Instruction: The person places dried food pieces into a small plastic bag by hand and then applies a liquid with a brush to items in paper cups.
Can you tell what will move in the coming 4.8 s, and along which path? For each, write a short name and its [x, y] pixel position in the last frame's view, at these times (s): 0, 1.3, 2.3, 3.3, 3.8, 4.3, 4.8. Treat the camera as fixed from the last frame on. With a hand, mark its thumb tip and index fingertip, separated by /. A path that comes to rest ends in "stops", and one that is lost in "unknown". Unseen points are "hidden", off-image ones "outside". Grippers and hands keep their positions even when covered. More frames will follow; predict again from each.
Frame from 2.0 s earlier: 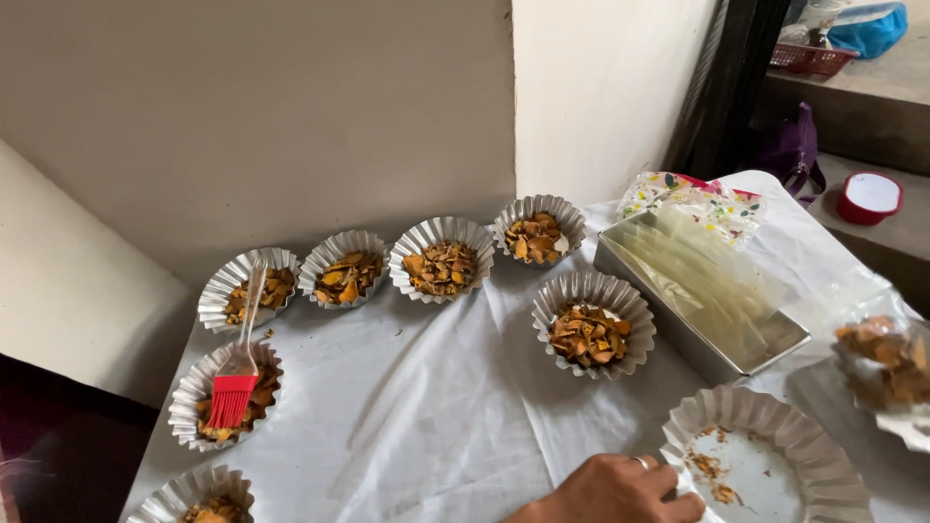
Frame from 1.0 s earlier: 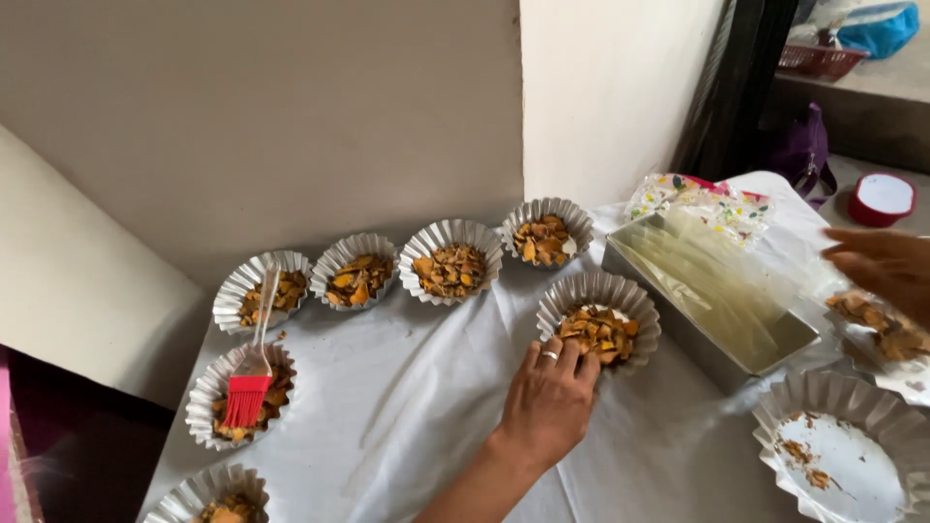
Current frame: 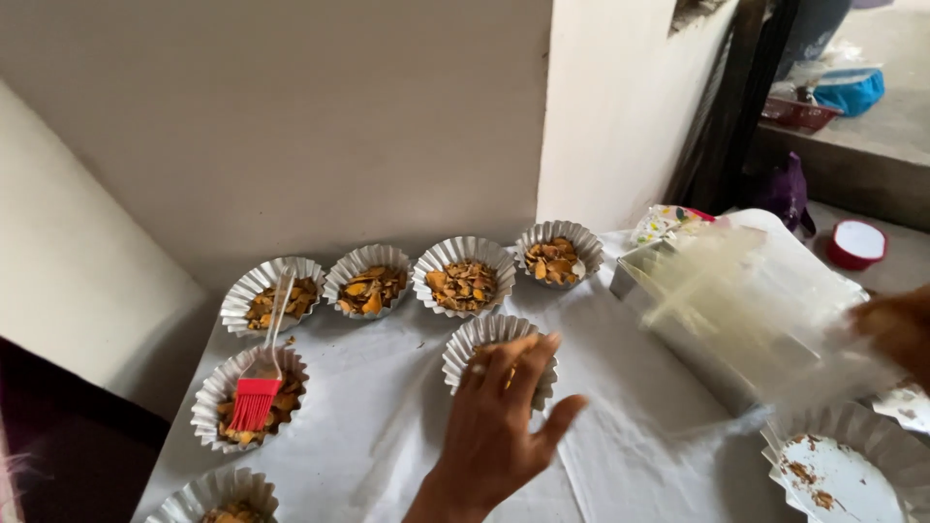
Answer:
small clear plastic bag: [756, 327] [554, 330] [574, 337] [576, 338] [559, 346] stops
dried orange-brown food pieces: hidden hidden [522, 382] [506, 356] [511, 348] [526, 345] [547, 340]
left hand: [582, 408]/[553, 342] [558, 349]/[556, 306] [523, 400]/[512, 364] [511, 356]/[505, 332] [533, 353]/[517, 336] [521, 349]/[530, 327] [548, 353]/[551, 341]
right hand: [852, 343]/[833, 337] [531, 400]/[554, 287] [549, 379]/[550, 301] [549, 380]/[550, 301] [538, 382]/[534, 307] [533, 383]/[545, 293] [533, 380]/[544, 297]

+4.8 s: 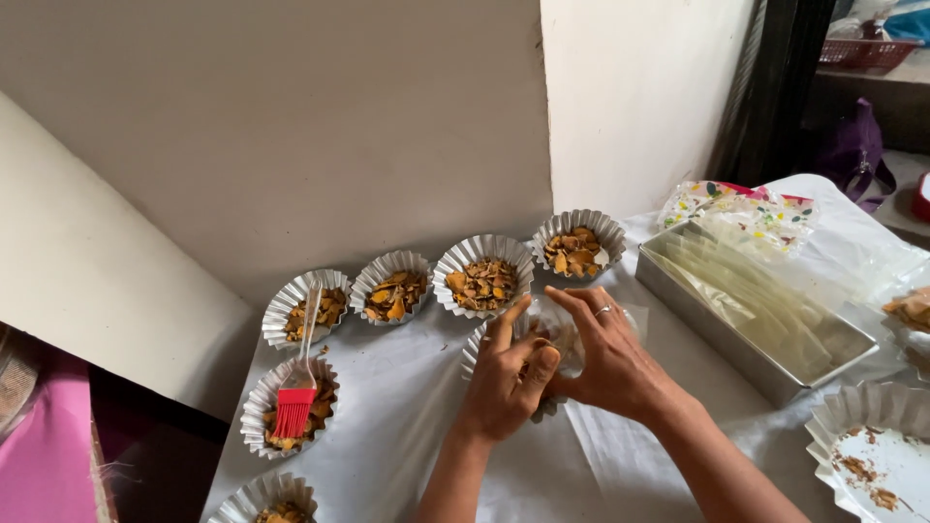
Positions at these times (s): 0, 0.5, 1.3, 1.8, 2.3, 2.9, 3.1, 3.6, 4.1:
dried orange-brown food pieces: [549, 338] [530, 386] [533, 379] [536, 371] [536, 367] [539, 370] [537, 368] [512, 334] [517, 341]
left hand: [546, 353]/[558, 337] [511, 341]/[537, 320] [533, 395]/[524, 351] [543, 392]/[521, 345] [528, 384]/[525, 364] [537, 378]/[531, 361] [538, 379]/[534, 355] [523, 346]/[521, 329] [544, 339]/[523, 329]
right hand: [545, 376]/[550, 293] [543, 373]/[554, 284] [545, 363]/[558, 275] [552, 365]/[561, 279] [557, 365]/[556, 287] [555, 369]/[552, 294] [555, 369]/[554, 293] [563, 372]/[559, 289] [552, 384]/[547, 303]

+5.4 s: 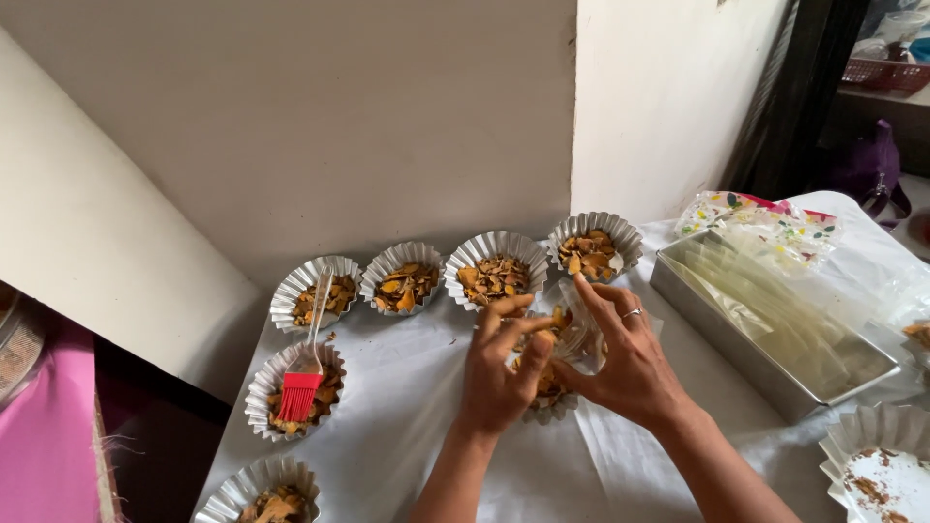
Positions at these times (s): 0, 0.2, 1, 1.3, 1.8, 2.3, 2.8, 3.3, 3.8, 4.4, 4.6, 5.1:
small clear plastic bag: [584, 331] [578, 335] [586, 313] [598, 314] [585, 321] [582, 330] [574, 337] stops
dried orange-brown food pieces: [549, 325] [552, 390] [557, 371] [557, 371] [554, 367] [502, 316] [517, 315] [520, 314] [526, 317] [524, 325] [523, 335] [547, 326]
left hand: [543, 342]/[550, 320] [551, 350]/[560, 313] [568, 383]/[549, 350] [561, 387]/[551, 352] [552, 374]/[549, 360] [526, 322]/[512, 312] [538, 314]/[528, 306] [522, 310]/[516, 305] [535, 315]/[532, 317] [539, 323]/[535, 337] [540, 334]/[530, 333] [561, 333]/[556, 342]
right hand: [555, 364]/[577, 280] [551, 369]/[571, 285] [565, 349]/[593, 267] [563, 356]/[607, 258] [564, 358]/[585, 270] [559, 369]/[576, 279] [553, 376]/[562, 287] [552, 377]/[561, 289] [550, 375]/[561, 287] [550, 377]/[558, 291] [549, 378]/[552, 296] [549, 372]/[563, 288]

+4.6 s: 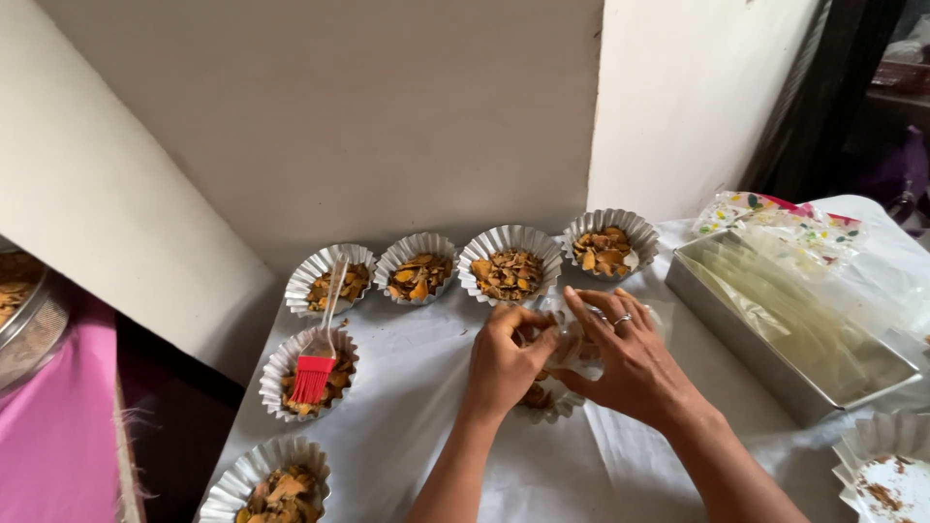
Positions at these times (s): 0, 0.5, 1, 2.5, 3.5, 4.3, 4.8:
small clear plastic bag: [584, 336] [585, 332] [584, 324] [585, 325] [602, 318] stops
dried orange-brown food pieces: [532, 330] [557, 321] hidden [546, 357] [562, 371] [565, 381] [518, 310]
left hand: [550, 330]/[539, 328] [571, 328]/[565, 337] [590, 355]/[574, 327] [578, 343]/[584, 349] [565, 402]/[557, 344] [543, 391]/[551, 376] [541, 321]/[531, 306]
right hand: [557, 374]/[562, 292] [557, 367]/[574, 284] [576, 356]/[581, 283] [563, 386]/[587, 276] [580, 370]/[603, 271] [585, 368]/[586, 277] [582, 377]/[591, 283]

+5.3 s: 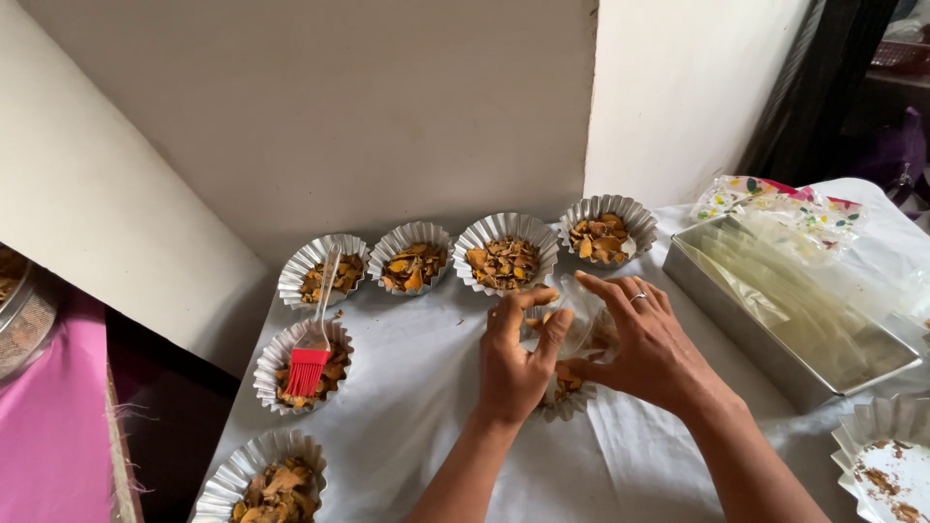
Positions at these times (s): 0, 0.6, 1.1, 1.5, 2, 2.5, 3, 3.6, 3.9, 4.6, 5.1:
small clear plastic bag: [589, 320] [607, 297] [606, 297] [604, 297] [604, 295] [604, 304] [599, 315] [588, 320] [590, 316] [598, 301] [599, 301]
dried orange-brown food pieces: [539, 321] [557, 382] [553, 358] [556, 357] [559, 353] [558, 360] [532, 329] [563, 324] [577, 318] [549, 350] [537, 365]
left hand: [566, 311]/[552, 291] [555, 337]/[550, 332] [549, 376]/[544, 355] [544, 370]/[542, 336] [552, 378]/[551, 351] [559, 368]/[547, 358] [546, 327]/[542, 322] [554, 313]/[567, 294] [567, 321]/[564, 312] [541, 365]/[544, 363] [517, 373]/[522, 352]
right hand: [563, 375]/[580, 277] [584, 342]/[618, 248] [581, 345]/[612, 251] [583, 348]/[609, 251] [580, 350]/[609, 252] [584, 356]/[603, 257] [584, 365]/[593, 267] [573, 366]/[586, 275] [573, 363]/[591, 272] [583, 350]/[606, 255] [581, 352]/[603, 257]

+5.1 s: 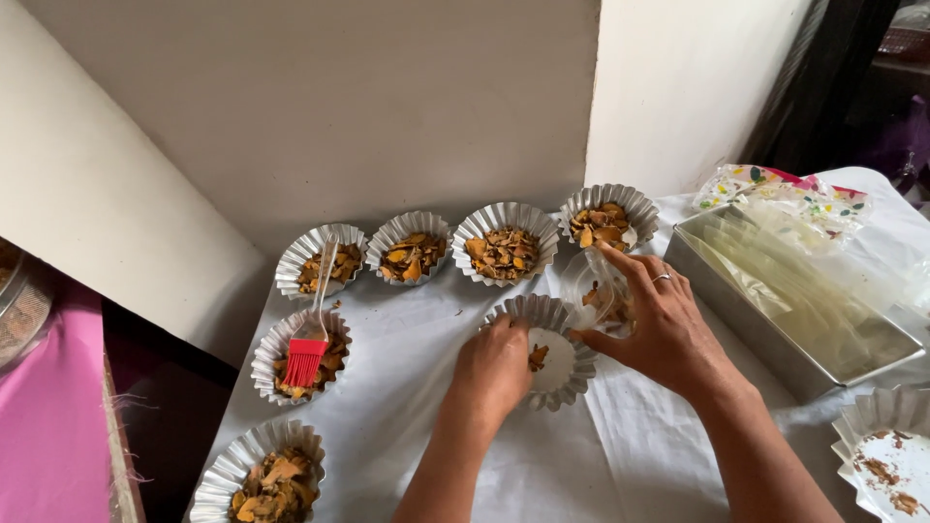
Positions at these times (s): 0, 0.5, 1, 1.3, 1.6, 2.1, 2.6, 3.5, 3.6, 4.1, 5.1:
small clear plastic bag: [599, 292] [599, 294] [599, 297] [599, 296] [606, 294] [596, 309] [584, 312] [595, 304] [594, 304] [593, 309] [582, 315]
dried orange-brown food pieces: [536, 356] [552, 348] [549, 356] [548, 362] [546, 361] [535, 313] [534, 308] [596, 313] [596, 312] [596, 316] [529, 312]
left hand: [516, 364]/[520, 343] [538, 358]/[548, 333] [537, 364]/[539, 353] [532, 358]/[535, 354] [538, 357]/[535, 354] [539, 319]/[539, 313] [538, 306]/[552, 288] [536, 364]/[539, 353] [537, 360]/[540, 352] [537, 356]/[541, 347] [546, 296]/[551, 289]
right hand: [581, 344]/[604, 247] [581, 345]/[601, 248] [582, 347]/[601, 250] [581, 348]/[600, 251] [583, 347]/[606, 247] [578, 360]/[589, 262] [576, 358]/[583, 263] [577, 352]/[593, 255] [577, 351]/[594, 255] [576, 354]/[591, 258] [573, 360]/[580, 265]

